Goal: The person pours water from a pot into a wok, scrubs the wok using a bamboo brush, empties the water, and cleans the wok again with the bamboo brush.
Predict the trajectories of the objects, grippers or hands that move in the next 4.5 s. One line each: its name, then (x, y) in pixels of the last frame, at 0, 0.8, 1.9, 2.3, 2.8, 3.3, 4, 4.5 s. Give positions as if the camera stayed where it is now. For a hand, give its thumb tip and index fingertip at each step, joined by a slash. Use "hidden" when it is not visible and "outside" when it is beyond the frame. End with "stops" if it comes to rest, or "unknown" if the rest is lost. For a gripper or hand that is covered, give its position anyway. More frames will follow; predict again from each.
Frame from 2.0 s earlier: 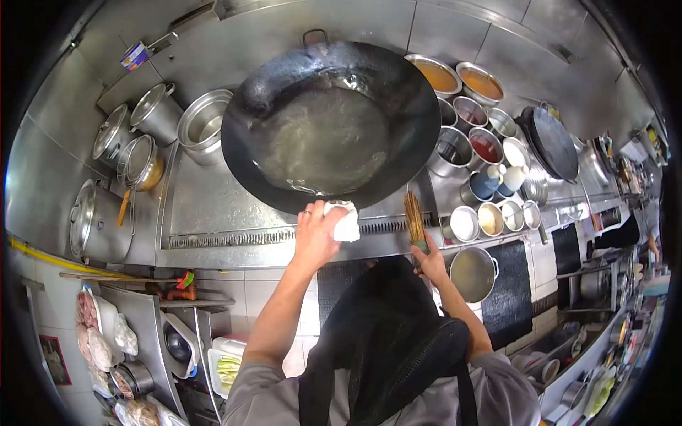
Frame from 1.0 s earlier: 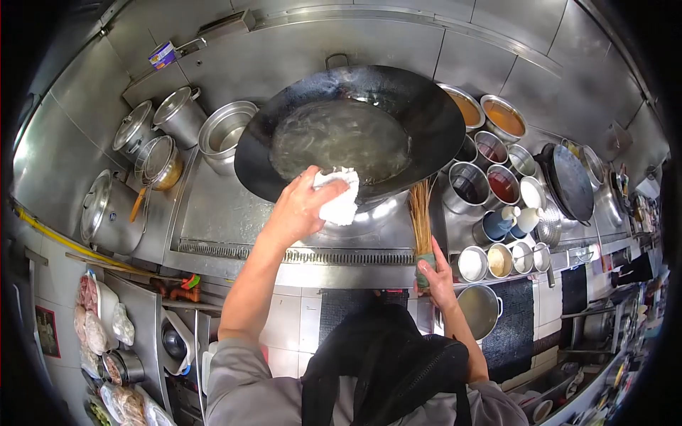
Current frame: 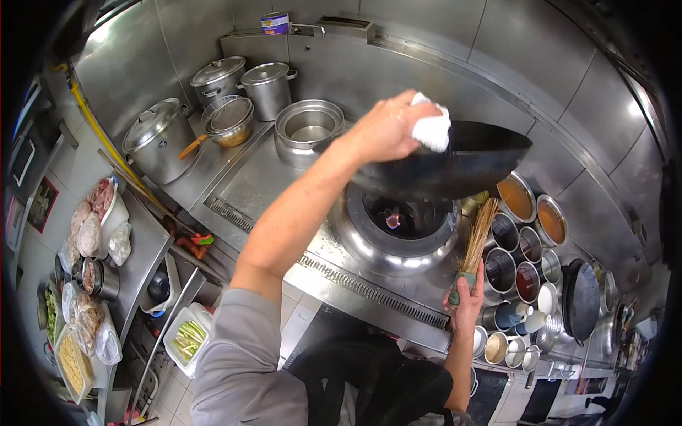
large black wok: (432, 160) (422, 118) (422, 90) (430, 121) (411, 202) (410, 196) stops
white cloth: (430, 124) (471, 51) (485, 13) (495, 52) (383, 291) (367, 292) (259, 232) (200, 209)
bamboo wok brush: (475, 247) (492, 269) (486, 245) (490, 254) (439, 324) (440, 312) (437, 309) hidden
left hand: (420, 138)/(441, 116) (478, 60)/(482, 40) (476, 12)/(492, 11) (488, 52)/(513, 49) (375, 297)/(395, 289) (368, 310)/(372, 292) (249, 218)/(266, 220) (199, 200)/(199, 204)
right hand: (462, 279)/(482, 260) (484, 293)/(495, 280) (484, 270)/(489, 260) (485, 277)/(492, 267) (430, 338)/(441, 331) (428, 323)/(448, 318) (423, 323)/(445, 314) (308, 279)/(312, 270)

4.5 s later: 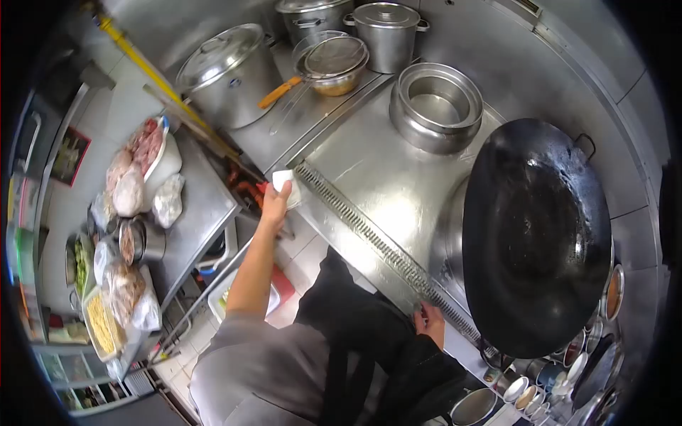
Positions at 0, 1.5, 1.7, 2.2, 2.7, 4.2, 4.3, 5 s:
white cloth: (286, 185) hidden (265, 147) stops
wide-rimmed steel water pot: (438, 100) (442, 85) (448, 63) (509, 59) (557, 237) (532, 85) (498, 60) (439, 98)
left hand: (289, 181)/(287, 182) (407, 68)/(407, 65) (406, 46)/(404, 41) (462, 23)/(457, 18) (515, 202)/(518, 206) (477, 67)/(475, 65) (447, 42)/(445, 39) (404, 83)/(402, 76)
right hand: (416, 315)/(422, 304) (450, 114)/(452, 120) (461, 91)/(464, 99) (559, 89)/(560, 105) (597, 261)/(597, 275) (579, 70)/(594, 98) (539, 59)/(554, 79) (458, 130)/(469, 136)

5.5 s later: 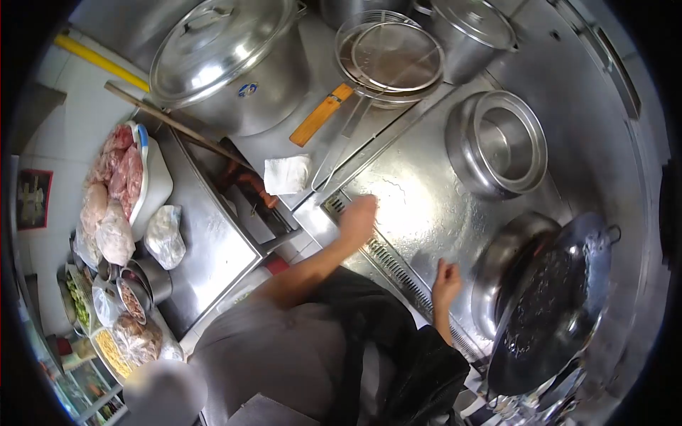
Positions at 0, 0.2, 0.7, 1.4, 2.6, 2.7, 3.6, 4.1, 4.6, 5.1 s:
large black wok: (552, 304) (552, 304) (552, 304) (552, 304) (541, 320) (541, 321) (544, 326) (544, 323) (542, 328) (544, 331)
white cloth: (288, 175) (288, 175) (308, 175) (419, 319) (484, 399) stops
bamboo wok brush: hidden hidden hidden (492, 388) (516, 388) (532, 370) (531, 324) (557, 267) (534, 313) (571, 354)
left hand: (372, 210)/(373, 206) (259, 175)/(254, 174) (307, 167)/(300, 173) (418, 316)/(434, 306) (489, 403)/(491, 400) (489, 404)/(492, 398) (499, 405)/(496, 395) (494, 404)/(491, 391) stops
right hand: (443, 260)/(443, 274) (426, 301)/(424, 311) (407, 361)/(408, 363) (480, 395)/(492, 396) (514, 403)/(523, 389) (530, 383)/(539, 370) (521, 343)/(532, 322) (550, 281)/(550, 271) (525, 336)/(532, 310) (563, 370)/(574, 358)

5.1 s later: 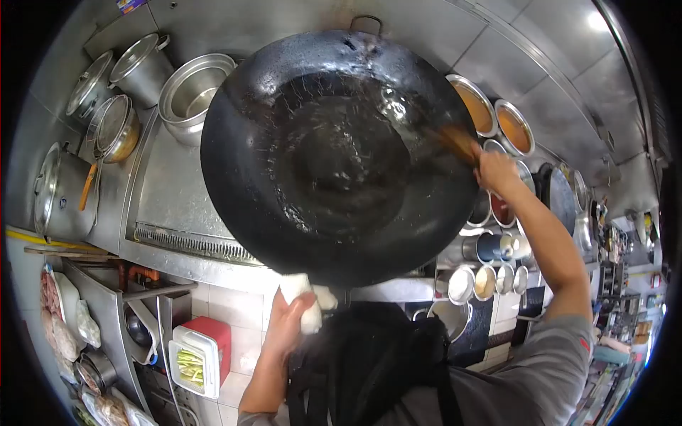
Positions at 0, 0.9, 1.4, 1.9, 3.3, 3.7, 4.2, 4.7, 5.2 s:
white cloth: (307, 300) (306, 299) (285, 313) (319, 300) stops
bamboo wok brush: (460, 145) (365, 241) (354, 190) (400, 70) (281, 110) (362, 218) (326, 176) (293, 86) (351, 261)
left hand: (312, 296)/(312, 282) (305, 295)/(301, 278) (307, 321)/(264, 299) (314, 320)/(324, 297) (317, 306)/(317, 295) (310, 311)/(317, 298) (307, 314)/(317, 296) (315, 312)/(315, 297) (307, 310)/(316, 298)
right hand: (478, 171)/(476, 144) (401, 255)/(381, 229) (374, 214)/(370, 188) (409, 97)/(414, 83) (288, 141)/(298, 116) (396, 233)/(378, 209) (350, 203)/(347, 181) (297, 112)/(306, 93) (383, 287)/(370, 251)

